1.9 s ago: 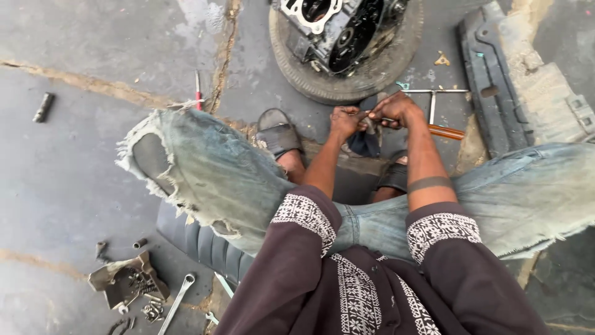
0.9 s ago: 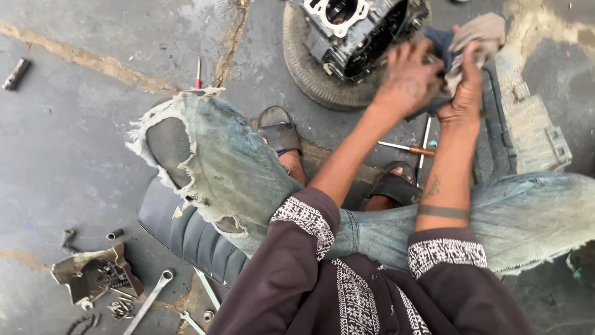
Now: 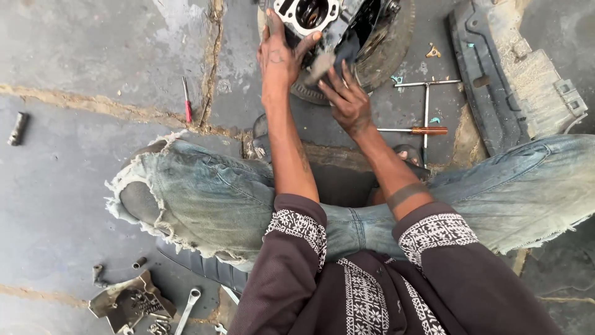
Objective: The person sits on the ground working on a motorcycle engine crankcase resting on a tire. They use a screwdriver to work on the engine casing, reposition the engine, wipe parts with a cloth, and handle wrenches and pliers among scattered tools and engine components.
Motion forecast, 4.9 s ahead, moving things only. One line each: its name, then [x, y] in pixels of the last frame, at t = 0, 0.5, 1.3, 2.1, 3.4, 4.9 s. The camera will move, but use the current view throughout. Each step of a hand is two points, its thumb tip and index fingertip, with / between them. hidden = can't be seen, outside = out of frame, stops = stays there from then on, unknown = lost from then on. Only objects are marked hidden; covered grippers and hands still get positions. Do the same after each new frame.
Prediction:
grey and navy cloth rag: [333, 58] [393, 12] [369, 60] [353, 141] [354, 114] [349, 113]
orange-handled screwdriver: [418, 130] [418, 130] [418, 130] [418, 130] [443, 124] hidden
motorcycle engine crankcase: [330, 23] [324, 19] [322, 24] [330, 33] [317, 33] [317, 33]
left hand: [321, 36]/[268, 6] [319, 38]/[264, 12] [317, 33]/[270, 15] [329, 41]/[288, 24] [367, 115]/[358, 105] [341, 97]/[336, 100]
right hand: [337, 92]/[325, 81] [399, 20]/outside [357, 85]/[365, 60] [355, 72]/[343, 59] [361, 119]/[357, 116] [374, 111]/[371, 106]

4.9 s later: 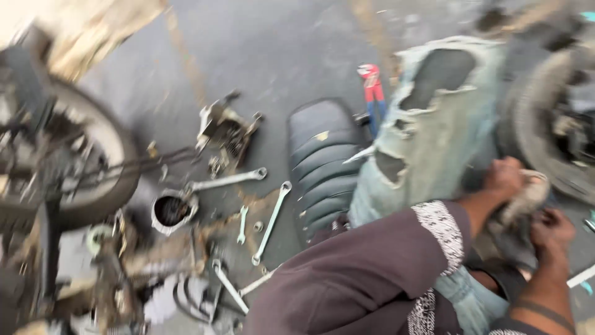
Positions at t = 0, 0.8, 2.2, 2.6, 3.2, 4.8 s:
grey and navy cloth rag: [521, 197] [534, 179] [556, 211] stops
orange-handled screwdriver: hidden [521, 241] outside outside outside outside
motorcycle engine crankcase: [575, 126] [575, 126] hidden [564, 107] [568, 102] hidden
left hand: [529, 179]/[519, 176] [538, 164]/[519, 161] unknown
right hand: [533, 220]/[537, 214] [538, 192]/[532, 201] outside outside outside outside

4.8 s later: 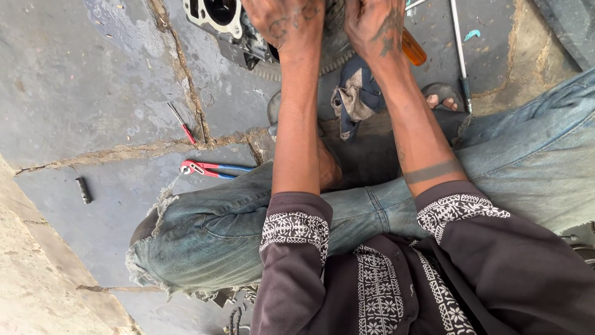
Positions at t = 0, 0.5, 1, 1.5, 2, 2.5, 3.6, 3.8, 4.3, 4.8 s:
orange-handled screwdriver: [411, 47] [409, 59] [410, 50] [410, 57] [412, 52] [409, 43] [403, 60] [400, 64] [400, 59] [401, 42]
motorcycle engine crankcase: hidden [263, 13] [265, 8] [267, 2] outside outside outside outside outside outside
right hand: outside/[353, 4] outside outside outside outside outside outside outside outside outside

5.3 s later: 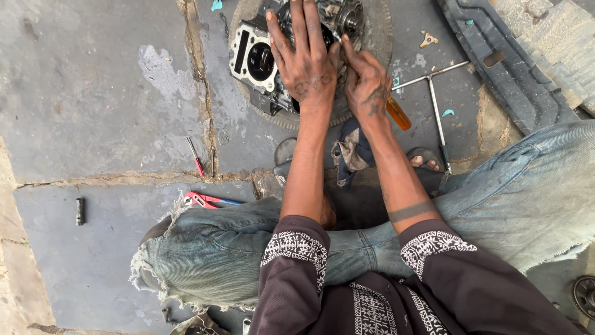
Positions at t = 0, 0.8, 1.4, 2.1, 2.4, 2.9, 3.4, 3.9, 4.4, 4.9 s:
orange-handled screwdriver: [394, 110] [399, 106] [398, 108] [397, 107] [396, 107] [398, 105] [400, 105] [400, 97] [402, 95] [405, 92]
right hand: [354, 61]/[345, 36] [355, 58]/[348, 36] [355, 57]/[350, 35] [354, 56]/[348, 34] [354, 56]/[349, 33] [351, 53]/[347, 31] [353, 54]/[348, 32] [355, 53]/[346, 31] [353, 53]/[347, 31] [350, 45]/[350, 29]

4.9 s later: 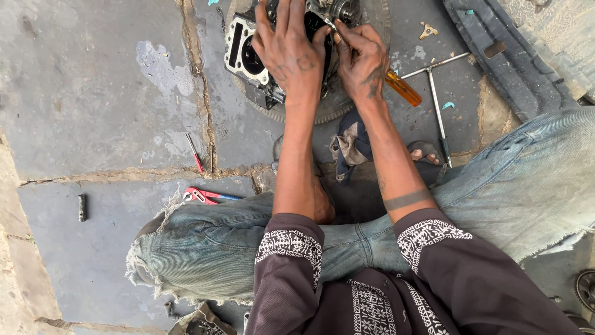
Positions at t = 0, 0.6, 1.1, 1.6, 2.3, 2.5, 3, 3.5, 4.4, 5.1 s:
orange-handled screwdriver: [396, 83] [390, 96] [389, 95] [390, 95] [391, 95] [393, 95] [391, 94] [382, 111] [380, 110] [370, 110]
right hand: [339, 37]/[338, 21] [336, 39]/[335, 24] [335, 40]/[334, 23] [338, 37]/[336, 20] [338, 37]/[337, 21] [341, 39]/[338, 23] [340, 36]/[335, 17] [341, 40]/[340, 23] [340, 38]/[336, 22] [333, 36]/[330, 37]

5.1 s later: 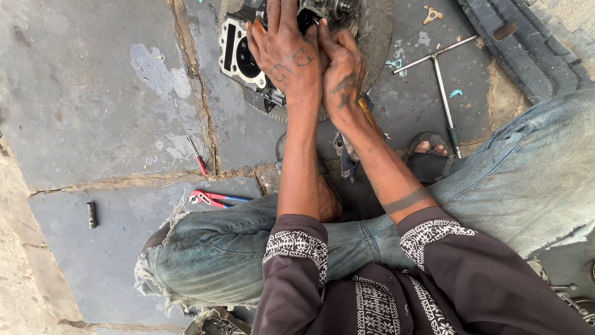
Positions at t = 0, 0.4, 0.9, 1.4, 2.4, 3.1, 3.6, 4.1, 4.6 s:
right hand: [321, 39]/[319, 39] [323, 42]/[325, 26] [327, 39]/[322, 52] [329, 38]/[322, 58] [334, 39]/[328, 33] [335, 39]/[329, 61] [333, 36]/[328, 40] [333, 38]/[328, 50] [335, 42]/[331, 32]

